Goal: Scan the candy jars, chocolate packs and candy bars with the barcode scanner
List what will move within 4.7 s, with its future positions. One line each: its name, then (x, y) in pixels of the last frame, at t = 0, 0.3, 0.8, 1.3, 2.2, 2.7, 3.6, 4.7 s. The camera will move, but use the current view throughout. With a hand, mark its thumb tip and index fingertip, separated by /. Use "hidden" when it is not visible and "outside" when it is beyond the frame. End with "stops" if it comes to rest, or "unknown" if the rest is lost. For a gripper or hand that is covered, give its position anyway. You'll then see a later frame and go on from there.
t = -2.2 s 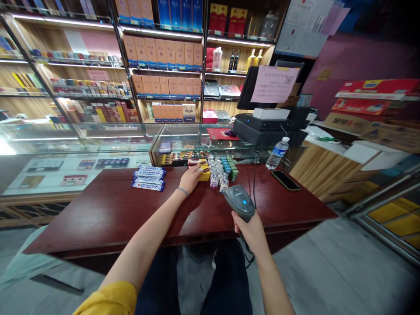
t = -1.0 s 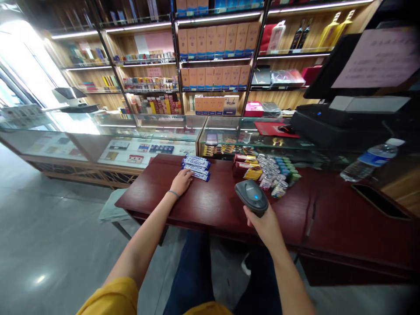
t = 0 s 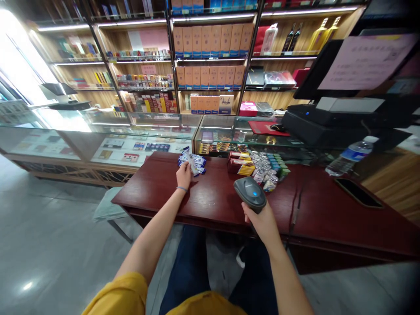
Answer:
gray barcode scanner: (250, 194) (250, 197) (231, 201) (233, 200) (295, 207) (306, 213) (271, 176) (253, 178)
blue and white candy bar: (192, 165) (197, 167) (196, 167) (196, 167) (242, 178) (241, 179) (237, 178) (237, 178)
left hand: (191, 165)/(191, 164) (198, 166)/(195, 169) (199, 168)/(195, 171) (199, 168)/(195, 171) (230, 179)/(234, 178) (231, 179)/(234, 180) (210, 176)/(213, 168) (201, 171)/(201, 168)
right hand: (241, 202)/(248, 200) (242, 205)/(248, 204) (227, 213)/(229, 204) (229, 211)/(230, 203) (282, 214)/(285, 219) (293, 220)/(293, 224) (262, 185)/(266, 182) (247, 188)/(252, 180)

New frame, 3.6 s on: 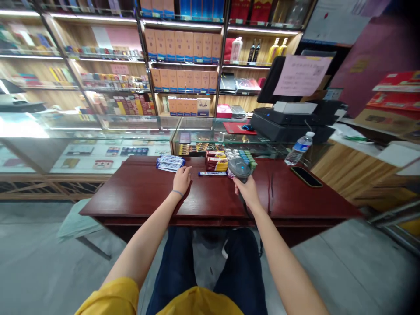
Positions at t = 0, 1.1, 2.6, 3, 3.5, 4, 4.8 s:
gray barcode scanner: (239, 169) (225, 172) (224, 184) (234, 181) (244, 184) (241, 181) (229, 185)
blue and white candy bar: (169, 168) (176, 165) (195, 173) (199, 171) (216, 178) (217, 178) (213, 177)
left hand: (188, 174)/(191, 167) (179, 170)/(179, 168) (192, 177)/(194, 173) (195, 177)/(196, 171) (209, 175)/(212, 175) (211, 178)/(211, 178) (167, 173)/(170, 167)
right hand: (232, 177)/(236, 175) (220, 181)/(225, 174) (222, 194)/(223, 181) (232, 191)/(232, 179) (241, 194)/(241, 183) (241, 193)/(242, 182) (230, 192)/(231, 184)

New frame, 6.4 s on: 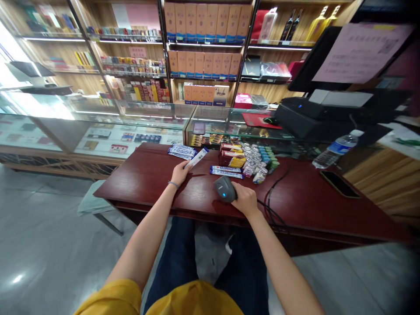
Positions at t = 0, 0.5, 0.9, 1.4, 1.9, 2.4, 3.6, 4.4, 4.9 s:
gray barcode scanner: (226, 189) (225, 189) (231, 186) (243, 187) (244, 185) (243, 185) (233, 185) (234, 187) (232, 191)
blue and white candy bar: (196, 159) (196, 160) (197, 159) (215, 167) (229, 172) (225, 171) stops
blue and white candy bar: (180, 155) (180, 155) (180, 155) (180, 155) (180, 155) (180, 155) (184, 154) (201, 161) (201, 163)
left hand: (191, 165)/(193, 162) (192, 165)/(193, 163) (193, 166)/(193, 162) (215, 172)/(219, 165) (220, 174)/(224, 167) (194, 163)/(196, 154) (177, 154)/(181, 152) (194, 164)/(196, 163) (194, 166)/(197, 164)
right hand: (231, 193)/(230, 183) (230, 194)/(230, 184) (236, 192)/(236, 182) (249, 193)/(249, 183) (247, 191)/(249, 183) (246, 191)/(248, 182) (239, 190)/(239, 182) (238, 192)/(239, 182) (238, 196)/(237, 186)

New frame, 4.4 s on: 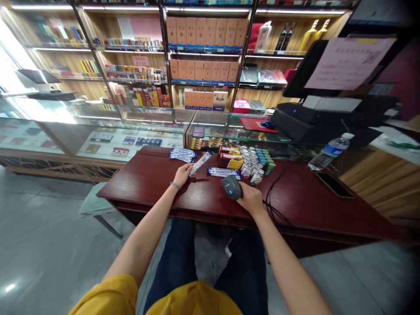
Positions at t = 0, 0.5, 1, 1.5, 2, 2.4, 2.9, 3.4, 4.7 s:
gray barcode scanner: (232, 187) (230, 192) (232, 190) (239, 186) (244, 187) (243, 188) (243, 188) (235, 184) (226, 184)
blue and white candy bar: (200, 163) (200, 164) (199, 163) (212, 165) (229, 169) (230, 169) (229, 170) (221, 170) (221, 170)
left hand: (193, 166)/(196, 164) (194, 167)/(197, 166) (194, 166)/(196, 164) (204, 169)/(207, 165) (219, 171)/(223, 168) (220, 170)/(224, 169) (217, 169)/(222, 166) (184, 163)/(187, 159) (178, 158)/(180, 156)
right hand: (236, 192)/(237, 183) (236, 196)/(235, 186) (238, 195)/(237, 185) (243, 191)/(244, 182) (247, 193)/(249, 184) (245, 193)/(247, 185) (247, 193)/(248, 184) (239, 188)/(239, 180) (231, 187)/(232, 179)

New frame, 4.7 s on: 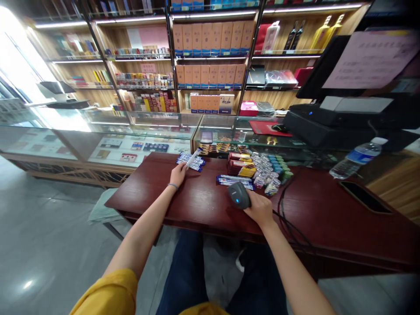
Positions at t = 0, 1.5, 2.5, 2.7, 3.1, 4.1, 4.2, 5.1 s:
gray barcode scanner: (239, 195) (238, 198) (255, 199) (254, 199) (253, 200) (241, 194) (237, 193) (235, 193)
blue and white candy bar: (191, 160) (204, 167) (239, 182) (240, 180) (241, 180) (235, 178) stops
left hand: (186, 166)/(188, 163) (198, 173)/(200, 171) (227, 184)/(232, 180) (228, 182)/(232, 178) (228, 181)/(232, 174) (185, 171)/(187, 164) (182, 171)/(184, 164) (185, 169)/(185, 167)
right hand: (244, 199)/(245, 190) (243, 202)/(244, 192) (260, 204)/(261, 195) (260, 204)/(261, 194) (260, 204)/(261, 195) (244, 197)/(246, 189) (241, 197)/(243, 189) (239, 198)/(240, 188)

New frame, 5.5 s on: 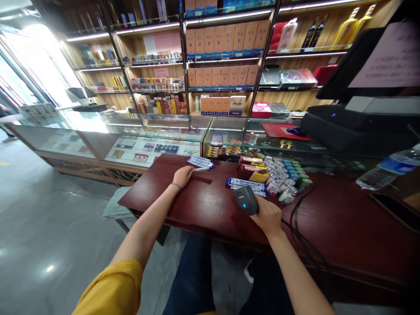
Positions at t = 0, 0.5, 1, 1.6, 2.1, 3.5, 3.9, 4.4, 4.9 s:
gray barcode scanner: (246, 199) (245, 204) (244, 205) (248, 205) (269, 209) (270, 208) (271, 209) (270, 208) (265, 206)
blue and white candy bar: (200, 170) (211, 172) (210, 172) (223, 170) (249, 186) (246, 184) stops
left hand: (194, 170)/(195, 171) (205, 173)/(207, 177) (204, 173)/(206, 178) (215, 176)/(216, 172) (241, 191)/(242, 184) (225, 175)/(227, 170) (197, 165)/(202, 158) (196, 165)/(200, 163) (197, 172)/(199, 169)
right hand: (250, 204)/(252, 195) (250, 209)/(251, 196) (250, 209)/(250, 198) (255, 209)/(254, 199) (277, 213)/(278, 203) (277, 213)/(277, 203) (276, 211)/(277, 202) (274, 210)/(277, 202) (269, 210)/(270, 201)

